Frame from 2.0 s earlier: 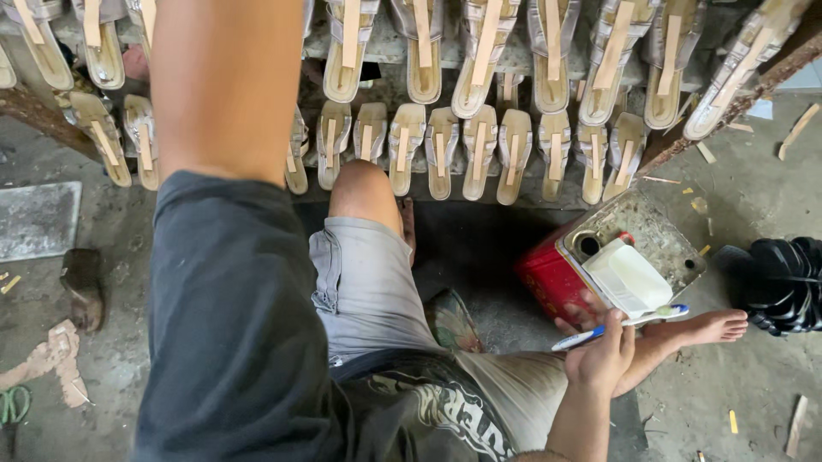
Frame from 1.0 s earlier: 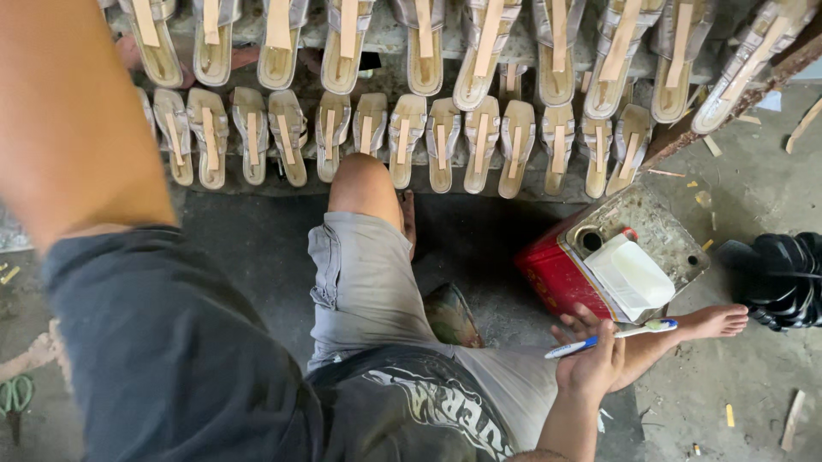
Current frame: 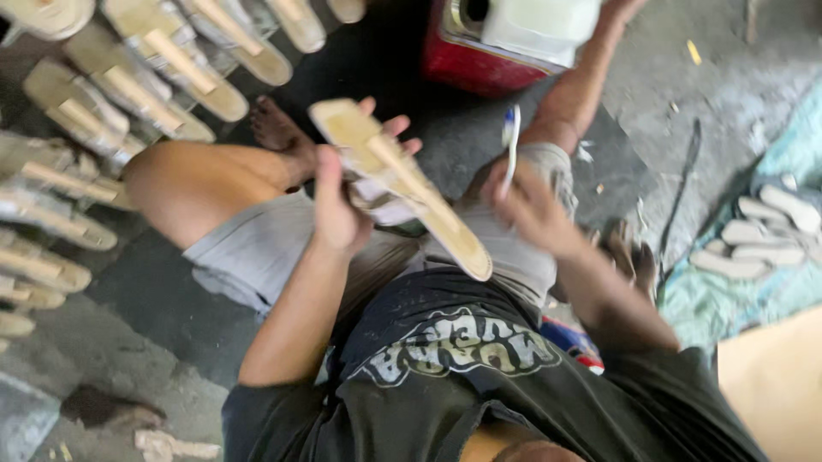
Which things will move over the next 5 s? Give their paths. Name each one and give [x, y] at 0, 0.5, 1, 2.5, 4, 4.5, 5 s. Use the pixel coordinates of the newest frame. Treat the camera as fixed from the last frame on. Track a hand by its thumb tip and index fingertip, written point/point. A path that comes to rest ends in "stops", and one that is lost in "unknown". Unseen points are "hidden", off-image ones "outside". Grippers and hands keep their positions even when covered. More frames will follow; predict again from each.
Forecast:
blue and white toothbrush: [510, 167] [548, 140] [591, 110] [484, 208] [479, 215] [470, 197] [480, 207]
beige strappy sandal: [401, 186] [417, 195] [401, 160] [446, 201] [446, 256] [427, 252] [421, 257]
left hand: [318, 157]/[371, 107] [410, 227]/[367, 154] [426, 214]/[371, 162] [451, 261]/[423, 206] [428, 281]/[420, 175] [385, 231]/[410, 162] [382, 224]/[402, 161]
right hand: [498, 190]/[493, 186] [580, 24]/[578, 17] [603, 119]/[594, 99] [491, 209]/[495, 199] [484, 210]/[488, 203] [475, 196]/[481, 191] [493, 199]/[495, 196]

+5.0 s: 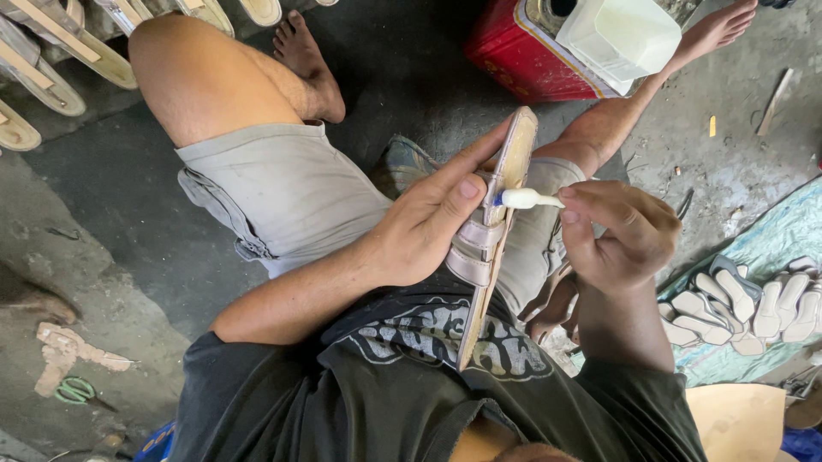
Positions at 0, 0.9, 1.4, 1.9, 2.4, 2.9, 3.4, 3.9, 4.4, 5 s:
blue and white toothbrush: [552, 201] [539, 230] [616, 131] [594, 162] [572, 192] [549, 207] [553, 199] [547, 216] [529, 244] [547, 227]
beige strappy sandal: [495, 234] [493, 233] [455, 187] [468, 196] [498, 209] [502, 210] [500, 213] [505, 212] [478, 169] [508, 196]
left hand: [475, 184]/[501, 125] [463, 172]/[505, 130] [417, 114]/[479, 133] [451, 150]/[452, 104] [487, 183]/[484, 108] [493, 179]/[483, 105] [492, 183]/[482, 108] [491, 186]/[480, 105] [461, 160]/[450, 68] [495, 256]/[480, 108]
right hand: [568, 198]/[575, 195] [553, 217]/[557, 215] [629, 149]/[630, 135] [691, 67]/[689, 64] [579, 190]/[582, 177] [556, 203]/[562, 198] [559, 202]/[568, 196] [552, 220]/[558, 213] [540, 235]/[546, 229] [554, 220]/[566, 216]

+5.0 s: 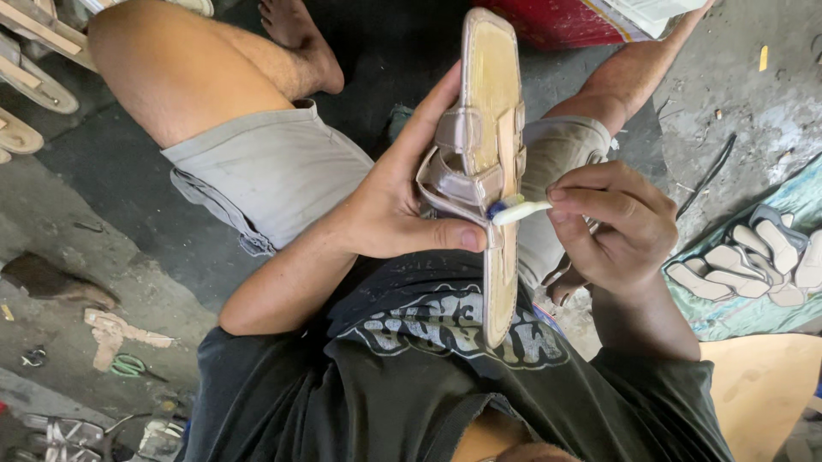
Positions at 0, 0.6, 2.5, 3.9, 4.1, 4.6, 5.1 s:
blue and white toothbrush: [542, 205] [544, 219] hidden [512, 209] [515, 203] [592, 125] [569, 146]
beige strappy sandal: [491, 177] [474, 152] [459, 106] [469, 100] [476, 102] [523, 168] [520, 165]
left hand: [482, 244]/[450, 77] [477, 225]/[424, 60] [475, 147]/[435, 69] [466, 134]/[462, 106] [473, 142]/[465, 93] [489, 214]/[518, 144] [484, 203]/[516, 118]
right hand: [550, 196]/[563, 192] [561, 217]/[567, 210] [728, 24]/[732, 6] [515, 213]/[522, 204] [517, 206]/[525, 198] [590, 134]/[605, 121] [571, 149]/[584, 145]

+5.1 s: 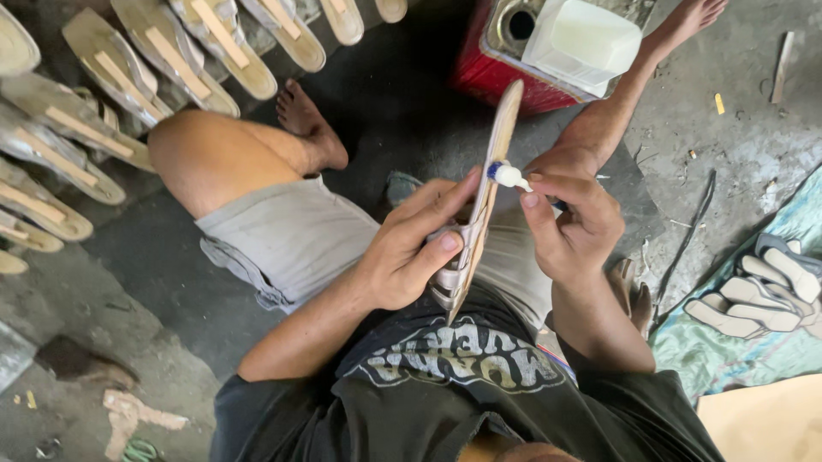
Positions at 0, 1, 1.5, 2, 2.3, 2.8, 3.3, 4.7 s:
blue and white toothbrush: [525, 186] [515, 204] [566, 133] [589, 123] [600, 119] [503, 208] [513, 206] [635, 60]
beige strappy sandal: [482, 205] [463, 193] [430, 176] [431, 181] [430, 158] [454, 170] [455, 169] [491, 135]
left hand: [457, 239]/[473, 170] [446, 216]/[452, 155] [392, 171]/[415, 131] [399, 175]/[402, 141] [414, 186]/[398, 124] [448, 209]/[427, 131] [450, 210]/[428, 133] [452, 208]/[464, 115]
right hand: [528, 188]/[537, 183] [516, 206]/[526, 196] [576, 150]/[581, 147] [626, 56]/[632, 58] [608, 121]/[604, 114] [509, 209]/[513, 201] [518, 207]/[524, 200] [532, 119]/[625, 49]

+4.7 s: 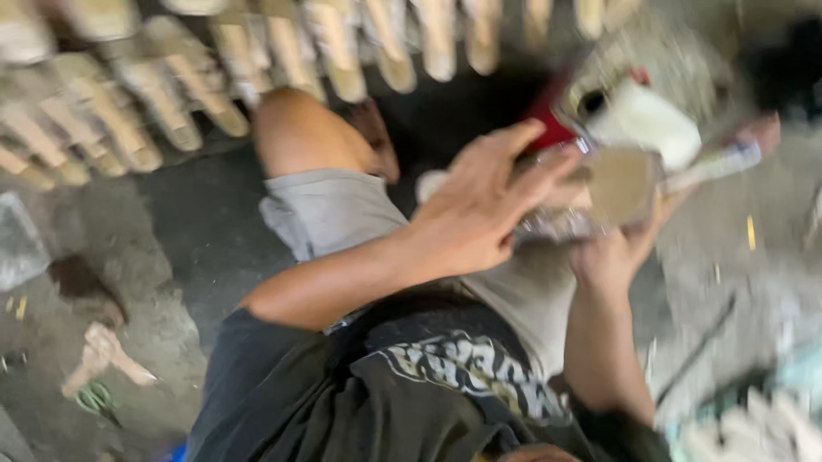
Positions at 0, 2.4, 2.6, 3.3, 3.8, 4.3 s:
blue and white toothbrush: [694, 176] hidden [713, 296] [569, 254] [630, 236] [687, 219]
beige strappy sandal: hidden hidden hidden [474, 179] [481, 227] [498, 191]
right hand: [598, 196]/[685, 167] [695, 178]/[711, 174] [675, 208]/[695, 205] [530, 265]/[547, 266] [690, 171]/[686, 160] [702, 231]/[699, 217]

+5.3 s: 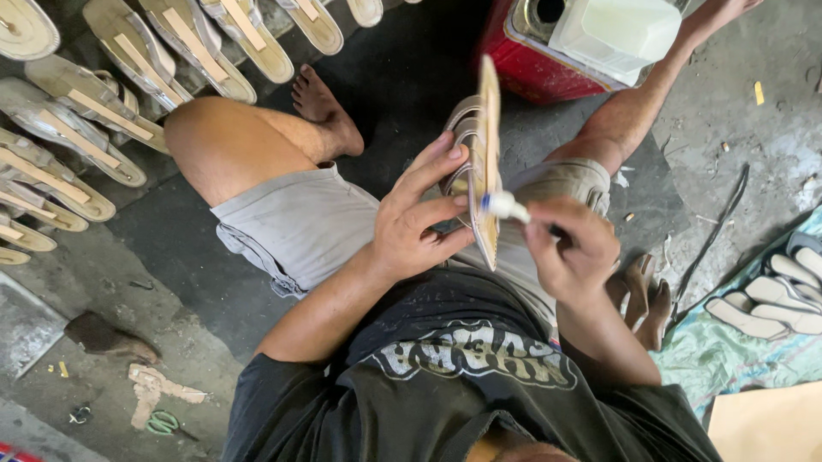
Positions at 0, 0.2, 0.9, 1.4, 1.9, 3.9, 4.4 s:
blue and white toothbrush: [527, 217] [520, 215] [534, 215] [533, 211] [539, 187] hidden [646, 95]
beige strappy sandal: [483, 163] [489, 168] [493, 206] [486, 216] [487, 246] [446, 199] [444, 194]
left hand: [483, 229]/[461, 201] [486, 238]/[472, 198] [485, 258]/[472, 182] [483, 276]/[472, 166] [466, 264]/[479, 172] [412, 159]/[432, 116] [425, 180]/[409, 109]
right hand: [529, 222]/[533, 207] [527, 221]/[532, 209] [535, 220]/[543, 210] [531, 211]/[545, 205] [542, 187]/[558, 180] unknown

